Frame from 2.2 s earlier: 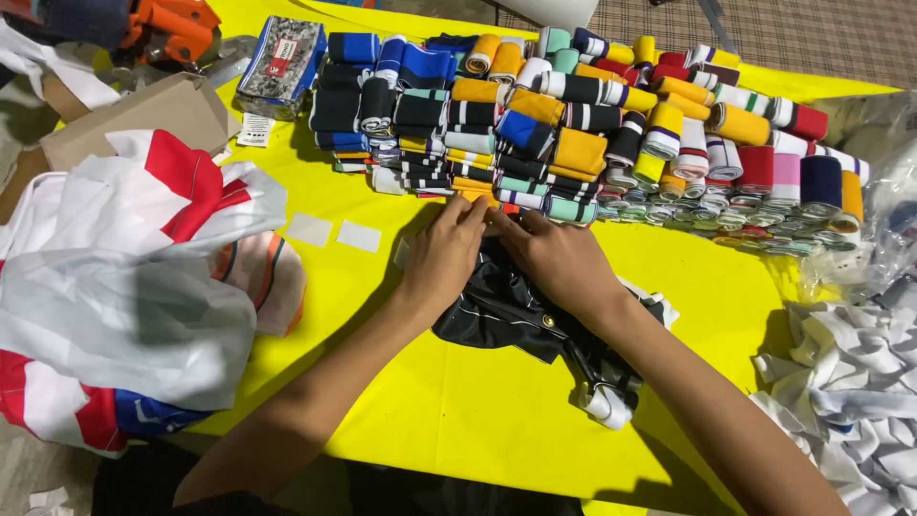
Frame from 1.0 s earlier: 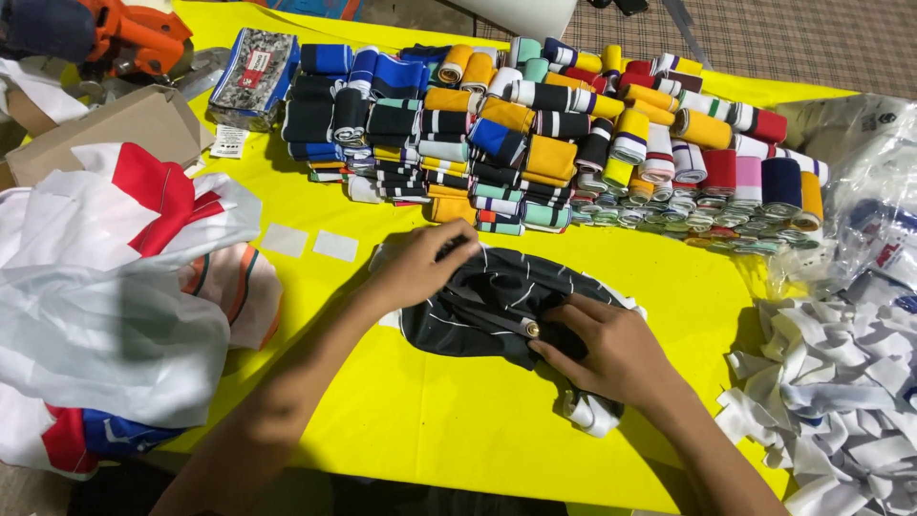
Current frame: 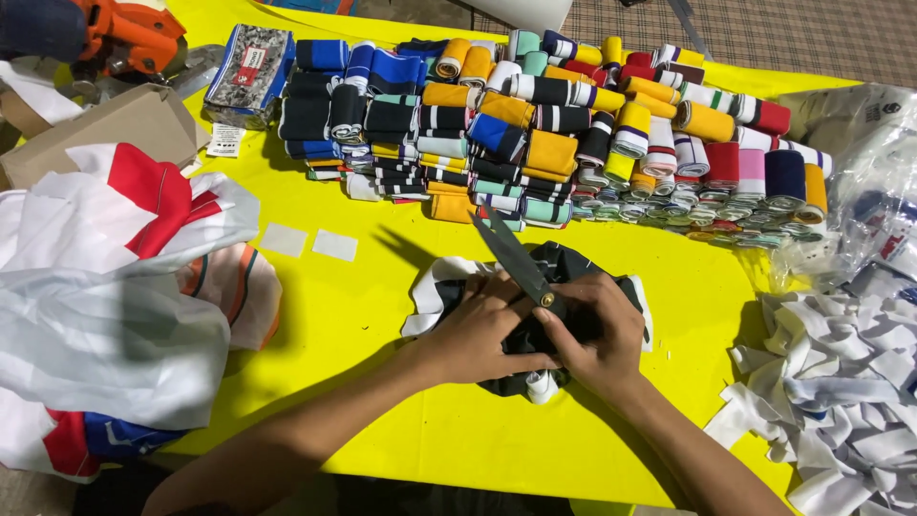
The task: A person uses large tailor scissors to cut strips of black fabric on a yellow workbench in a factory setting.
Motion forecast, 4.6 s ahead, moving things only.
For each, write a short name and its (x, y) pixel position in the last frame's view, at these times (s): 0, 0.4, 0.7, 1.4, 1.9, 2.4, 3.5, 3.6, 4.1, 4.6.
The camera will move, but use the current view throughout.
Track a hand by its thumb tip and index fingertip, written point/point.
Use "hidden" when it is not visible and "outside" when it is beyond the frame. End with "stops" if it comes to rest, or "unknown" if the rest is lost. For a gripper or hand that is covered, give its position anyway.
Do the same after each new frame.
large black tailor scissors with white-wrapped handle: (546, 297) (533, 291) (489, 258) (523, 259) (598, 235) (634, 235) (646, 239) (651, 247) (614, 247) (603, 243)
black pinstriped fabric piece with white reverse: (527, 308) (523, 309) (519, 299) (522, 298) (512, 285) (516, 289) (507, 268) (505, 265) (494, 264) (493, 257)
left hand: (553, 361)/(544, 308) (542, 349)/(542, 314) (510, 307)/(511, 257) (542, 305)/(538, 285) (491, 262)/(510, 257) (506, 326)/(521, 282) (495, 277)/(508, 267) (485, 260)/(504, 246) (497, 308)/(531, 275) (461, 249)/(505, 221)
right hand: (539, 307)/(554, 290) (548, 310)/(552, 289) (532, 327)/(532, 313) (524, 342)/(546, 300) (561, 329)/(577, 294) (570, 318)/(591, 294) (583, 311)/(601, 298) (585, 317)/(606, 304) (581, 342)/(587, 314) (564, 320)/(575, 304)

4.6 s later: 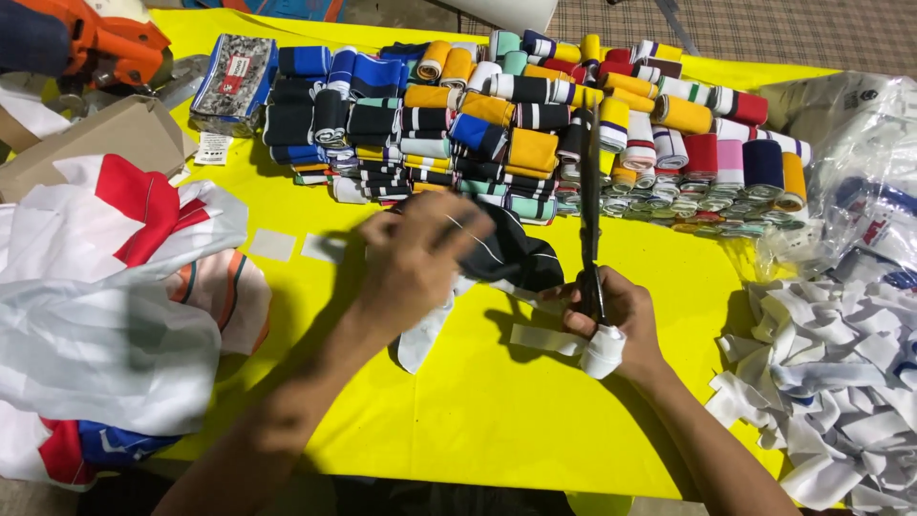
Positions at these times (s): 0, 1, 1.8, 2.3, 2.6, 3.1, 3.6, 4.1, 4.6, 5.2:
large black tailor scissors with white-wrapped handle: (589, 236) (558, 258) (610, 243) (548, 230) (550, 237) (555, 232) (589, 222) (580, 224) (579, 240) (523, 275)
black pinstriped fabric piece with white reverse: (480, 255) (422, 264) (503, 276) (510, 274) (504, 275) (471, 265) (485, 265) (488, 274) stops
left hand: (449, 248)/(489, 218) (484, 288)/(505, 270) (425, 292)/(442, 268) (490, 276)/(489, 241) (474, 275)/(484, 263) (367, 196)/(388, 203) (412, 230)/(412, 223) (465, 270)/(472, 238) (451, 300)/(498, 291) (500, 323)/(534, 329)
right hand: (554, 315)/(565, 299) (530, 343)/(546, 320) (607, 322)/(649, 289) (546, 306)/(575, 276) (549, 300)/(574, 281) (546, 302)/(573, 283) (575, 276)/(608, 269) (575, 289)/(606, 271) (545, 296)/(581, 286) (507, 358)/(516, 334)

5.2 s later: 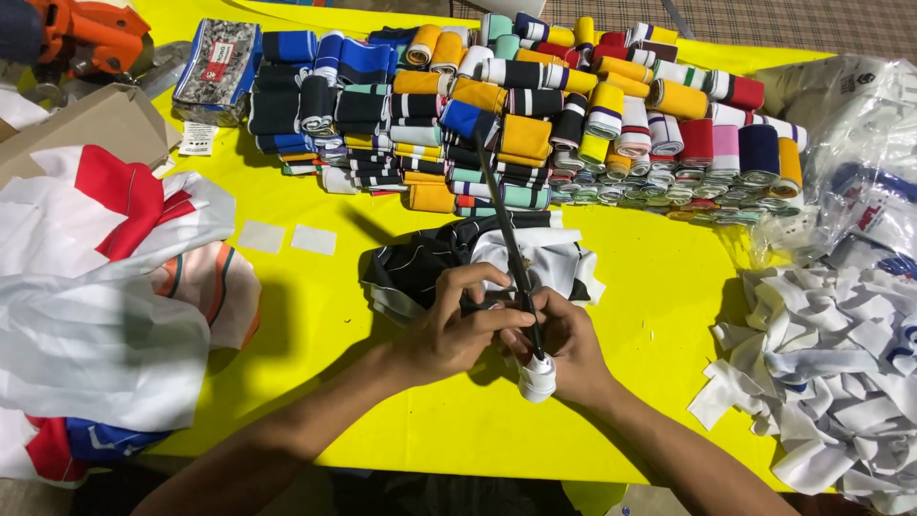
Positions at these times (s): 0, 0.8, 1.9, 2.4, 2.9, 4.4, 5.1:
large black tailor scissors with white-wrapped handle: (519, 265) (550, 262) (652, 210) (591, 224) (635, 217) (555, 263) (621, 240)
black pinstriped fabric piece with white reverse: (480, 265) (478, 268) (475, 272) (468, 272) (483, 271) (476, 273) (462, 270)
left hand: (495, 314)/(530, 320) (483, 285)/(489, 273) (520, 295)/(516, 263) (519, 288)/(502, 293) (514, 274)/(494, 220) (525, 276)/(519, 254) (534, 294)/(537, 232)
right hand: (503, 349)/(512, 324) (528, 333)/(547, 311) (585, 306)/(617, 278) (553, 303)/(575, 282) (583, 285)/(598, 278) (532, 341)/(554, 316) (557, 299)/(579, 288)

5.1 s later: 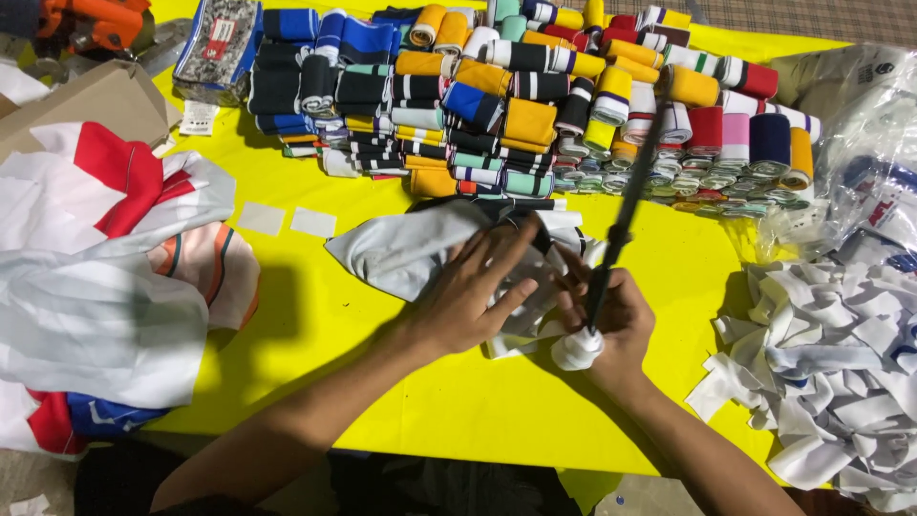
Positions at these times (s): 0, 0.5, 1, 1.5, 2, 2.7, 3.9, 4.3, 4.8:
large black tailor scissors with white-wrapped handle: (619, 234) (604, 239) (560, 244) (550, 235) (538, 259) (534, 262) (522, 266) stops
black pinstriped fabric piece with white reverse: (458, 261) (457, 258) (470, 251) (488, 247) (473, 246) (467, 248) (473, 245) (469, 241) (465, 242)
left hand: (530, 286)/(535, 224) (536, 283)/(523, 224) (502, 259)/(495, 216) (505, 246)/(497, 215) (467, 217)/(447, 168) (453, 215)/(439, 163) (475, 236)/(449, 173) (480, 235)/(448, 164) (479, 235)/(445, 161)
right hand: (553, 292)/(575, 281) (545, 303)/(567, 294) (514, 308)/(535, 288) (530, 303)/(541, 302) (576, 330)/(570, 326) (587, 341)/(568, 343) (577, 345)/(551, 351) (562, 343)/(546, 350) (548, 349)/(544, 349)

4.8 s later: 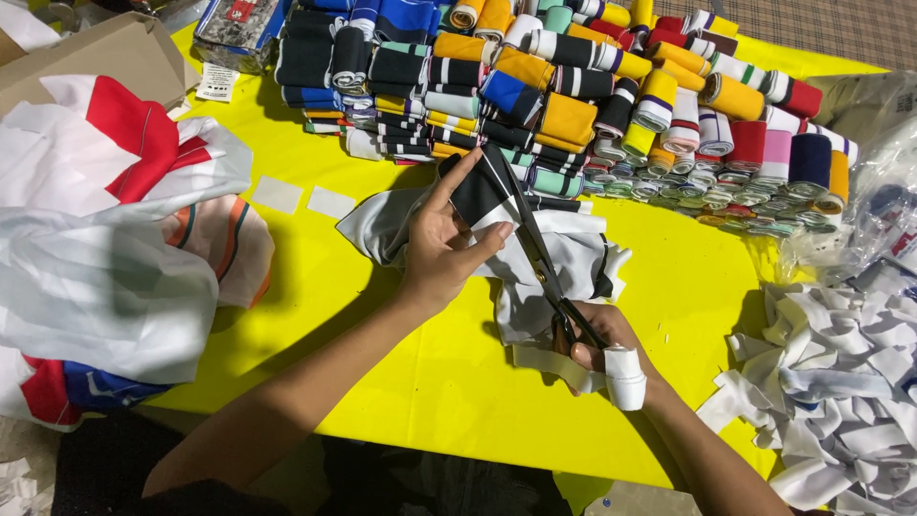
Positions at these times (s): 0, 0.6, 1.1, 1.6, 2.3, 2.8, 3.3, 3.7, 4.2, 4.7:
left hand: (511, 231)/(480, 150) (516, 237)/(481, 149) (519, 241)/(479, 149) (525, 246)/(481, 148) (523, 251)/(478, 149) (498, 217)/(471, 148) (514, 232)/(474, 133) (510, 225)/(470, 129) stops
right hand: (567, 351)/(560, 351) (563, 355)/(560, 351) (558, 351)/(556, 355) (560, 347)/(560, 346) (560, 342)/(562, 343) (555, 344)/(557, 353) (564, 354)/(558, 348) (558, 337)/(558, 338) (556, 337)/(558, 335) (564, 338)/(559, 336)

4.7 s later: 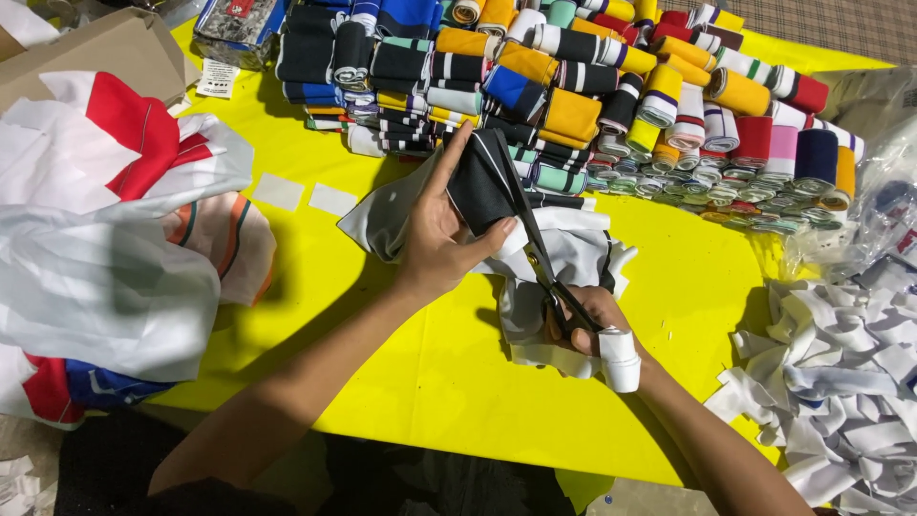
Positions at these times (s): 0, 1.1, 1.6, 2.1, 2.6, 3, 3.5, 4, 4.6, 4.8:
left hand: (515, 230)/(468, 122) (524, 235)/(471, 120) (526, 243)/(472, 118) (506, 205)/(453, 109) (509, 222)/(470, 116) (512, 229)/(475, 119) (515, 233)/(475, 122) (495, 196)/(451, 117) (509, 222)/(477, 116) (510, 223)/(476, 112)
right hand: (565, 338)/(560, 336) (555, 330)/(561, 339) (550, 326)/(562, 338) (558, 336)/(562, 341) (560, 341)/(562, 341) (555, 331)/(566, 341) (552, 333)/(559, 339) (555, 333)/(562, 339) (565, 346)/(563, 345) (558, 343)/(566, 346)

